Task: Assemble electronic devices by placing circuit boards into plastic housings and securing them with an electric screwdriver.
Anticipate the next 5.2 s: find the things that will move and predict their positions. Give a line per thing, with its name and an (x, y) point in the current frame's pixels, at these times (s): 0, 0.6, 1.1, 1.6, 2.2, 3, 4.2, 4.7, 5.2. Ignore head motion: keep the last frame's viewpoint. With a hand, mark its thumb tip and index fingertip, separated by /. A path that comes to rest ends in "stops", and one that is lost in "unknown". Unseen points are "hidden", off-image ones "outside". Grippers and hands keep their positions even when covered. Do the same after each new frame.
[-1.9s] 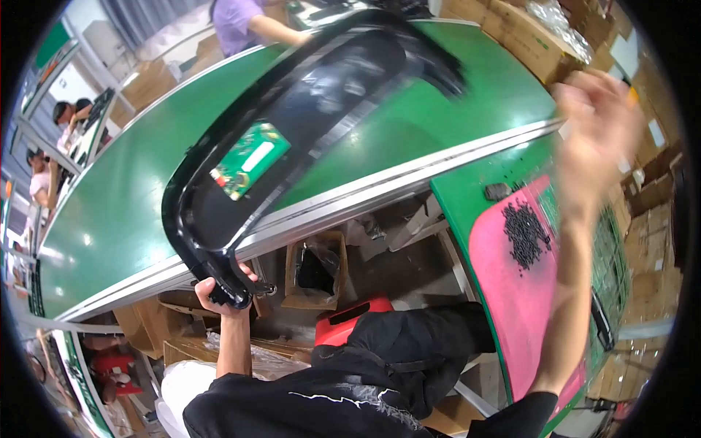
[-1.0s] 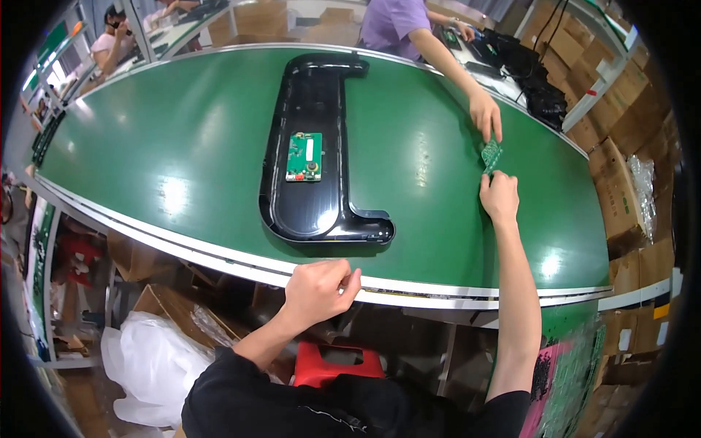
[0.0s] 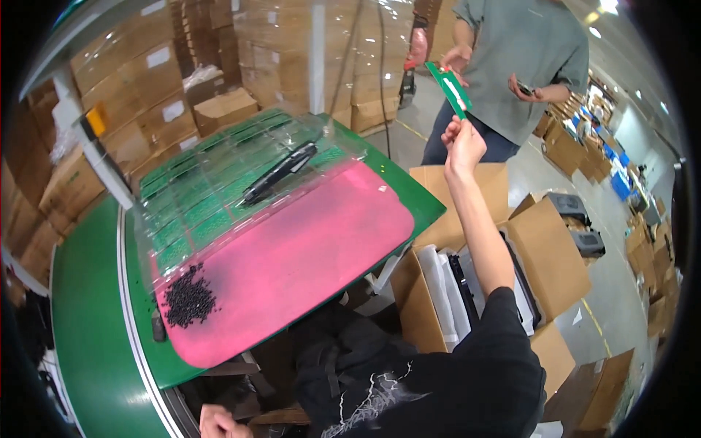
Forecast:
black plastic housing: (462, 287) (455, 288) (452, 289) (485, 215) (305, 269) stops
green circuit board: hidden hidden hidden hidden hidden (227, 159) (292, 264) stops
left hand: (221, 415)/(227, 414) (310, 285)/(296, 281) (313, 288)/(313, 278) (281, 330)/(252, 276) (259, 266)/(251, 260) (224, 253)/(209, 221) (280, 298)/(268, 261) (281, 302)/(269, 264) (258, 286)/(245, 262)
right hand: (460, 118)/(449, 117) (469, 140)/(455, 139) (454, 308)/(459, 313) (489, 257)/(502, 256) (268, 170)/(263, 161) (235, 154)/(233, 151) (331, 261)/(312, 235) (336, 263)/(311, 238) (327, 243)/(306, 208)

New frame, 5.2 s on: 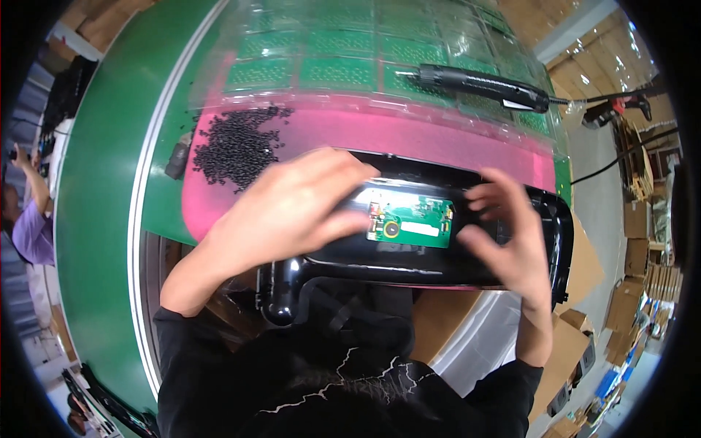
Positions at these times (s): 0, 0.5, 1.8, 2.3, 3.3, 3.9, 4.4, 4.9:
black electric screwdriver: (482, 88) (485, 79) (561, 302) (562, 255) (554, 236) (534, 219) (535, 227) (522, 250)
left hand: (352, 211)/(360, 169) (266, 149)/(271, 139) (413, 242)/(425, 232) (394, 215)/(394, 206) (389, 233)/(394, 222) (381, 228)/(388, 225) (389, 225)/(391, 218) (392, 219)/(395, 205)
right hand: (468, 230)/(486, 170) (468, 63)/(475, 65) (623, 396)/(639, 329) (621, 333)/(604, 235) (611, 283)/(571, 198) (597, 236)/(547, 171) (610, 275)/(565, 195) (613, 355)/(607, 237)

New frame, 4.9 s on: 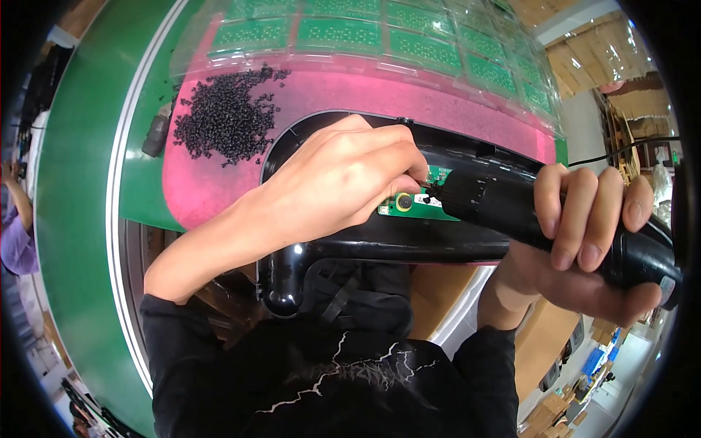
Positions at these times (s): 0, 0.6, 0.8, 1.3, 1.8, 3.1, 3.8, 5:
black plastic housing: (414, 193) (414, 193) (414, 193) (414, 193) (414, 193) (414, 193) (423, 196) (198, 69)
green circuit board: (419, 195) (419, 195) (419, 195) (419, 195) (419, 195) (419, 195) (419, 195) (163, 193)
black electric screwdriver: (559, 222) (542, 177) (535, 159) (554, 183) (550, 195) (557, 236) (585, 227) (523, 116)
left hand: (402, 190)/(405, 175) (384, 140)/(382, 131) (382, 133)/(367, 129) (394, 178)/(385, 162) (401, 201)/(408, 164) (399, 198)/(398, 181) (342, 132)/(356, 105) (92, 238)/(80, 219)
right hand: (638, 326)/(634, 214) (618, 203)/(535, 123) (597, 177)/(503, 116) (647, 232)/(588, 144) (657, 234)/(611, 162) (627, 356)/(618, 233) (618, 262)/(571, 189) (587, 295)/(596, 293)

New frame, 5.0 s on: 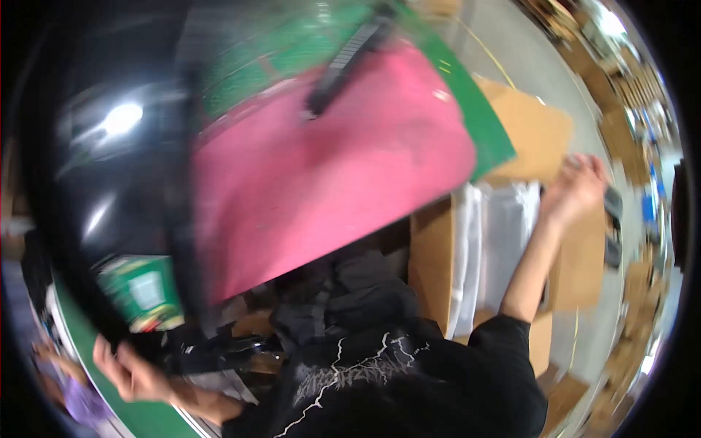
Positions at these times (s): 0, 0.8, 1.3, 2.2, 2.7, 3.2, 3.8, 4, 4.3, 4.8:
black plastic housing: (126, 208) (121, 375) stops
green circuit board: (142, 293) hidden hidden hidden hidden hidden (131, 384) stops
white foam wrapping sheet: (493, 246) (480, 252) (589, 265) (403, 429) (469, 424) (469, 424) hidden hidden hidden hidden
black plastic housing: hidden hidden (468, 262) (468, 262) (468, 256) (485, 259) (498, 226) (401, 206) (332, 196) (334, 189)
left hand: (119, 341)/(106, 331) (75, 321)/(67, 320) (82, 256)/(84, 213) (349, 162)/(361, 140) (367, 197)/(363, 169) (202, 290)/(169, 253) (286, 228)/(281, 175) (305, 192)/(294, 139) (238, 174)/(237, 159) (244, 174)/(239, 155)
right hand: (582, 167)/(591, 158) (532, 244)/(528, 251) (661, 286)/(660, 276) (366, 394)/(364, 398) (469, 293)/(490, 280) (509, 286)/(515, 272) (553, 202)/(558, 192) (404, 157)/(418, 140) (219, 85)/(210, 66) (182, 58)/(181, 43)

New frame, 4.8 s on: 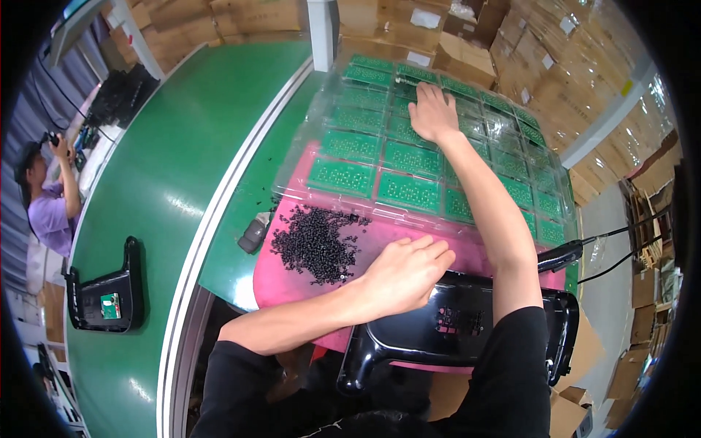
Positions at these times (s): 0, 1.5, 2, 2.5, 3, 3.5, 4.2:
black electric screwdriver: (553, 258) (553, 258) (553, 258) (553, 258) (531, 245) (535, 218) (527, 318)
black plastic housing: (460, 325) (439, 302) stops
green circuit board: (416, 88) (440, 307) (432, 304) (437, 301) (442, 294) stops
left hand: (428, 276)/(440, 262) (404, 323)/(431, 286) (398, 317)/(425, 282) (403, 314)/(427, 280) (337, 223)/(344, 201) (360, 211)/(364, 202) (430, 278)/(437, 269)
right hand: (416, 106)/(422, 90) (464, 336)/(483, 303) (459, 329)/(475, 299) (462, 328)/(478, 291) (571, 237)/(578, 230) (565, 202)/(549, 193) (587, 360)/(580, 309)

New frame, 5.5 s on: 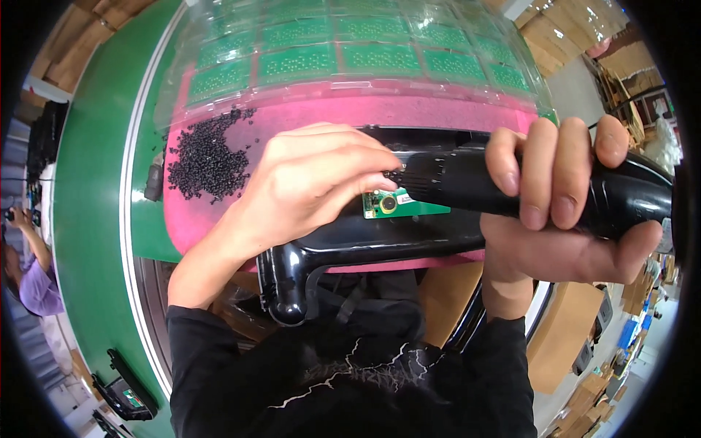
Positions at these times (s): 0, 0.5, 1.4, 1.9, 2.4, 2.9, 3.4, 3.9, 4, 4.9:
black electric screwdriver: (537, 186) (555, 167) (544, 147) (534, 119) (551, 187) (517, 156) (488, 124) (524, 166) (547, 186) (503, 198)
left hand: (383, 181)/(387, 158) (375, 192)/(376, 182) (373, 197)/(369, 187) (375, 169)/(377, 164) (382, 170)/(390, 160) (358, 137)/(362, 134) (338, 128)/(332, 129) (359, 170)/(350, 163) (370, 189)/(360, 172) (355, 186)/(354, 167)
right hand: (663, 249)/(620, 148) (612, 170)/(556, 119) (587, 137)/(511, 97) (577, 104)/(513, 70) (665, 278)/(643, 172) (625, 210)/(525, 100) (479, 111)/(413, 91) (660, 237)/(575, 118) unknown

